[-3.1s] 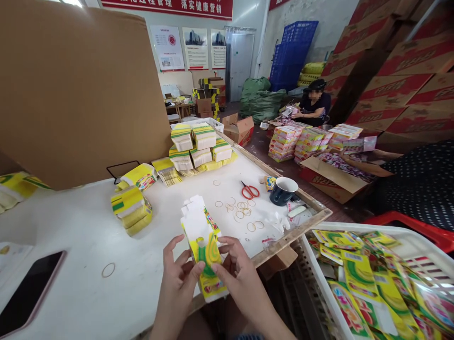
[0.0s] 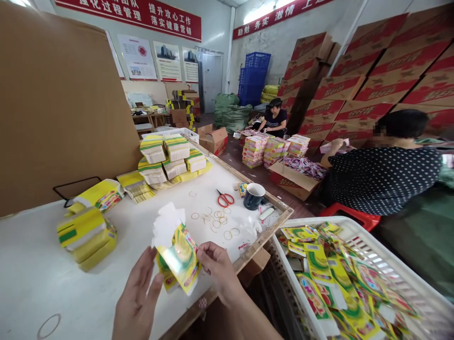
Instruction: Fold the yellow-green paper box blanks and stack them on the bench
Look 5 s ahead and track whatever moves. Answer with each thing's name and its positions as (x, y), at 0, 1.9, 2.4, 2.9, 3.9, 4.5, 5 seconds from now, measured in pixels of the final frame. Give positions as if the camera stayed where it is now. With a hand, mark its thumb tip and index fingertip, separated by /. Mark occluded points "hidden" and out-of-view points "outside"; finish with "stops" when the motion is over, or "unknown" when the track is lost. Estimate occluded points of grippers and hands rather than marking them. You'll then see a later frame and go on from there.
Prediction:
yellow-green paper box blank: (179, 253) (227, 328) (218, 291) (223, 339) (220, 321) (215, 323) (221, 327)
right hand: (194, 251)/(197, 257) (220, 316)/(211, 299) (217, 294)/(210, 296) (224, 298)/(220, 299) (222, 304)/(217, 278) (216, 306)/(210, 278) (222, 287)/(216, 279)

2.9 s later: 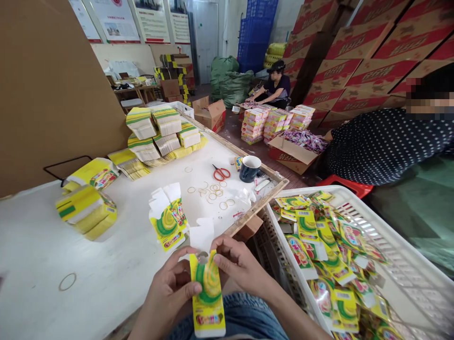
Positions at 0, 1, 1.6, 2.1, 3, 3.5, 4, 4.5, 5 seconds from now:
yellow-green paper box blank: (207, 286) (207, 274) (203, 275) (206, 277) hidden hidden hidden hidden hidden
yellow-green paper box blank: (169, 221) (169, 221) (169, 221) (169, 221) (168, 220) (186, 241) (185, 266) (191, 252) (198, 278)
left hand: (203, 281)/(196, 251) (206, 270)/(201, 243) (201, 270)/(196, 242) (202, 269)/(198, 240) (182, 241)/(174, 220) (180, 274)/(191, 263) (173, 271)/(190, 243) (187, 252)/(188, 239) (192, 272)/(189, 248)
right hand: (214, 256)/(211, 257) (214, 261)/(209, 241) (209, 262)/(203, 242) (212, 247)/(207, 242) (295, 220)/(298, 221) (198, 233)/(192, 245) (197, 257)/(198, 254) (198, 253)/(203, 260) (205, 263)/(199, 251)

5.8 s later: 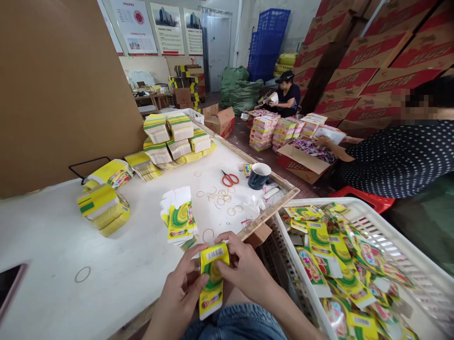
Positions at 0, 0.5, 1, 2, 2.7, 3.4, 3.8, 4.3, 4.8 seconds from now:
yellow-green paper box blank: (180, 216) (180, 216) (180, 216) (179, 218) (179, 216) (188, 245) (194, 252) (188, 267) (195, 249)
left hand: (209, 271)/(207, 246) (207, 269)/(204, 244) (205, 267)/(202, 244) (193, 242)/(186, 218) (171, 235)/(180, 233) (174, 252)/(177, 229) (187, 253)/(193, 237) (181, 272)/(200, 245) (193, 246)/(193, 236)
right hand: (221, 266)/(214, 245) (217, 261)/(213, 243) (216, 253)/(213, 246) (306, 232)/(309, 234) (219, 261)/(218, 262) (206, 249)/(204, 257) (202, 257)/(197, 263) (201, 268)/(186, 272) (204, 256)/(200, 267)

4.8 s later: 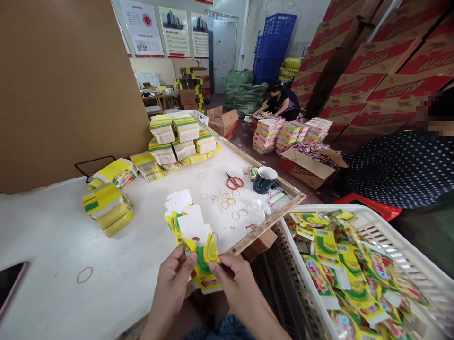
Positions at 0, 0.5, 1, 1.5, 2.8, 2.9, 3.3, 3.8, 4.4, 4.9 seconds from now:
yellow-green paper box blank: (202, 255) (208, 264) (213, 283) (207, 280) (210, 285) (211, 287) (232, 289) hidden hidden hidden
yellow-green paper box blank: (181, 208) (181, 208) (181, 208) (181, 208) (181, 208) (181, 208) (181, 208) (184, 223) (215, 233) (205, 262)
left hand: (198, 251)/(198, 241) (201, 264)/(194, 238) (208, 278)/(194, 237) (203, 272)/(205, 248) (204, 272)/(202, 245) (207, 274)/(205, 248) (221, 258)/(228, 256) (184, 248)/(185, 232) (197, 279)/(211, 269) (190, 270)/(205, 249)
right hand: (210, 262)/(205, 273) (217, 264)/(215, 240) (221, 253)/(220, 232) (213, 272)/(210, 246) (218, 254)/(212, 247) (219, 253)/(214, 250) (236, 257)/(234, 258) (258, 243)/(256, 244) (225, 240)/(222, 249) (215, 255)/(215, 256)

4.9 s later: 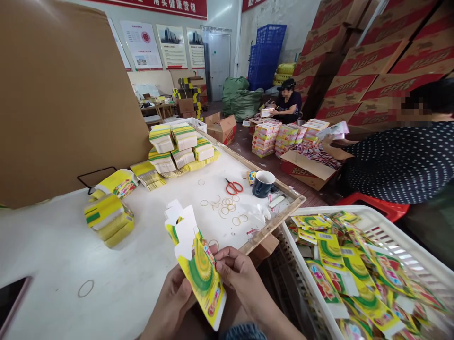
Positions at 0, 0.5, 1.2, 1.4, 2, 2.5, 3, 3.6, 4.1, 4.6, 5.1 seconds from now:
yellow-green paper box blank: (202, 270) (200, 264) (206, 265) (208, 269) (214, 295) (214, 291) (212, 285) (212, 288) (214, 287) (216, 284) (219, 289)
left hand: (189, 280)/(205, 257) (195, 260)/(201, 253) (200, 263)/(182, 241) (200, 270)/(188, 241) (206, 294)/(202, 269) (207, 281)/(207, 257) (208, 278)/(209, 251) (209, 277)/(209, 251) (210, 275)/(212, 250) (212, 273)/(214, 248) (214, 276)/(215, 251)

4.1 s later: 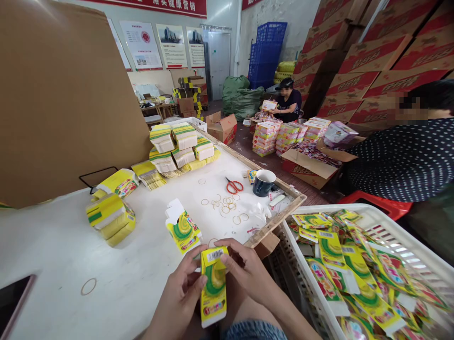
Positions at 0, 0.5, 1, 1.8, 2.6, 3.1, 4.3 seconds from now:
yellow-green paper box blank: (214, 285) (216, 282) (219, 288) hidden (342, 245) stops
yellow-green paper box blank: (184, 229) (184, 229) (184, 229) (184, 230) (181, 227) (182, 227) (205, 237)
left hand: (209, 273)/(211, 249) (212, 271)/(214, 247) (214, 274)/(214, 249) (191, 249)/(189, 236) (188, 254)/(187, 242) (183, 256)/(187, 248) (130, 245)/(131, 240)
right hand: (220, 259)/(214, 248) (218, 265)/(213, 248) (221, 258)/(214, 249) (330, 225)/(329, 224) (230, 247)/(228, 252) (217, 252)/(215, 258) (216, 252)/(213, 257)

